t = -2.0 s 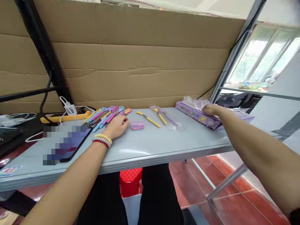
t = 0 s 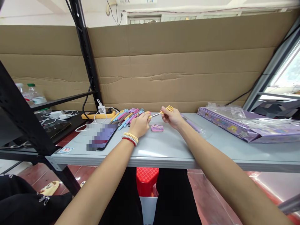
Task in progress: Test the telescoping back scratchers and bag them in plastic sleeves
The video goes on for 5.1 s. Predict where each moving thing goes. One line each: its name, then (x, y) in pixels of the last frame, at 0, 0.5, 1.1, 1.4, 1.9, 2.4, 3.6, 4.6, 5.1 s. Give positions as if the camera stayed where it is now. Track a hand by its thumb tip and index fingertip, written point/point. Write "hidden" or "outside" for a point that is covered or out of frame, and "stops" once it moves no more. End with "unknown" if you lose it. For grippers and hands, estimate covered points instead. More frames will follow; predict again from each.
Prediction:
yellow telescoping back scratcher: (159, 113) (178, 119) (178, 136) (163, 144) (175, 148) (168, 150) (122, 113) (123, 113) (125, 113)
left hand: (150, 119)/(151, 118) (118, 126)/(118, 126) (101, 146)/(101, 147) (141, 150)/(137, 153) (101, 158)/(95, 164) (129, 162)/(116, 161) (120, 111)/(118, 114) (135, 118)/(131, 118) (126, 118)/(123, 117)
right hand: (162, 108)/(162, 112) (232, 107)/(236, 117) (242, 117)/(247, 122) (182, 131)/(176, 134) (239, 130)/(242, 136) (206, 132)/(204, 139) (168, 131)/(163, 135) (167, 123)/(165, 133) (165, 106)/(164, 116)

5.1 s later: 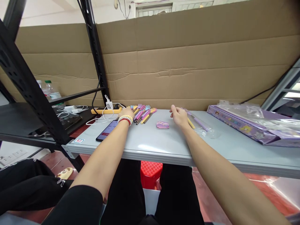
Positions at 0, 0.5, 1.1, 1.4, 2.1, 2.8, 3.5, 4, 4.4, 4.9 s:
yellow telescoping back scratcher: (131, 108) (135, 101) (176, 111) (175, 111) (175, 112) (171, 111) (172, 110) (173, 108) (170, 114) (169, 113)
left hand: (132, 113)/(129, 112) (135, 110)/(133, 111) (133, 120)/(130, 117) unknown
right hand: (171, 102)/(170, 113) (166, 107)/(167, 116) (172, 103)/(170, 112) (169, 104)/(169, 113) (168, 105)/(168, 114) (176, 107)/(172, 110) (178, 107)/(172, 109) (179, 104)/(174, 108) (168, 113)/(165, 114) (169, 105)/(166, 114)

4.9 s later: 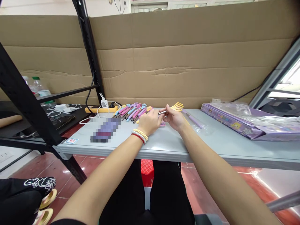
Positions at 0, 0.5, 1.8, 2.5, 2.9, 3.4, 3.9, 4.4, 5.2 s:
yellow telescoping back scratcher: (165, 111) (165, 111) (168, 111) (161, 113) (168, 111) (176, 105) (175, 102) (181, 103) (185, 105)
left hand: (162, 115)/(158, 114) (163, 115)/(158, 116) (149, 118)/(147, 118) (155, 117)/(152, 118) (154, 117)/(151, 119) (152, 117)/(151, 116) (161, 120)/(158, 113) (165, 120)/(159, 121) (168, 119)/(157, 122)
right hand: (165, 103)/(163, 112) (164, 104)/(163, 111) (189, 98)/(184, 108) (161, 104)/(161, 115) (180, 97)/(176, 108) (180, 97)/(176, 107) (171, 96)/(169, 108) (163, 102)/(171, 110) (168, 105)/(177, 110)

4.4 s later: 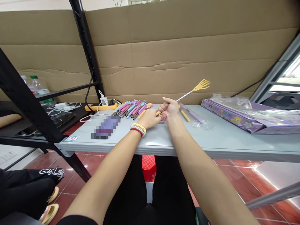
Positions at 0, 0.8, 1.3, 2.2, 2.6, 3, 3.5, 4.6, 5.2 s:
yellow telescoping back scratcher: (181, 98) (185, 100) (189, 100) (243, 106) (235, 91) (198, 99) (185, 102) (168, 108) (160, 107)
yellow handle grip: hidden hidden hidden (136, 109) (145, 101) (124, 94) hidden hidden hidden
left hand: (166, 116)/(159, 117) (168, 115)/(157, 119) (168, 115)/(156, 120) (144, 111)/(142, 117) (145, 102)/(145, 105) (125, 99)/(124, 98) (136, 96)/(135, 99) (149, 112)/(145, 114) (150, 112)/(147, 111)
right hand: (163, 98)/(172, 106) (168, 101)/(177, 106) (171, 100)/(179, 105) (200, 96)/(212, 101) (213, 85)/(201, 98) (191, 88)/(180, 98) (178, 98)/(175, 102) (193, 93)/(191, 100) (164, 102)/(168, 105)

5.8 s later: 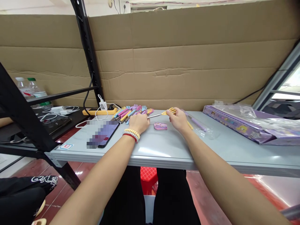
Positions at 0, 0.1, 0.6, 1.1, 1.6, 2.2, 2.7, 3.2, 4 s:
yellow telescoping back scratcher: (159, 114) (159, 114) (162, 113) (155, 108) (134, 111) hidden hidden hidden hidden
second yellow back scratcher: (189, 124) (189, 124) hidden hidden hidden hidden hidden hidden (184, 117)
clear plastic sleeve: (193, 127) (193, 127) (193, 127) (193, 127) (193, 127) (193, 127) (193, 127) (193, 127) (191, 119)
left hand: (147, 119)/(145, 119) (147, 119)/(145, 119) (151, 117)/(147, 117) (143, 114)/(143, 116) (132, 116)/(130, 117) (132, 116)/(132, 116) (140, 117)/(139, 119) (144, 119)/(143, 121) (145, 121)/(144, 123)
right hand: (167, 110)/(169, 114) (167, 110)/(169, 114) (173, 108)/(174, 111) (178, 105)/(179, 108) (176, 105)/(175, 110) (174, 106)/(172, 112) (172, 107)/(171, 116) (179, 108)/(178, 112) (184, 123)/(186, 122)

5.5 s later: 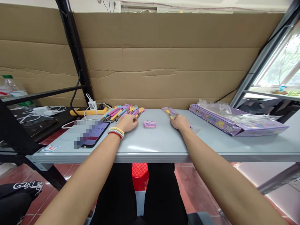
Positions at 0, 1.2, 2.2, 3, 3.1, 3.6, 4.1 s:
second yellow back scratcher: (170, 115) (140, 111) (141, 110) (151, 112) (153, 112) (171, 94) (157, 104)
clear plastic sleeve: (172, 117) (136, 111) (138, 109) (135, 108) (131, 106) (144, 115) (145, 119)
left hand: (137, 121)/(137, 124) (135, 105)/(134, 108) (133, 104)/(134, 107) (127, 103)/(125, 104) (120, 103)/(118, 104) (132, 106)/(131, 107) (139, 109)/(136, 110)
right hand: (171, 120)/(174, 120) (160, 117)/(159, 117) (159, 116)/(159, 115) (167, 114)/(173, 115) (168, 114)/(171, 115) (169, 109)/(171, 111) (162, 127)/(168, 120)

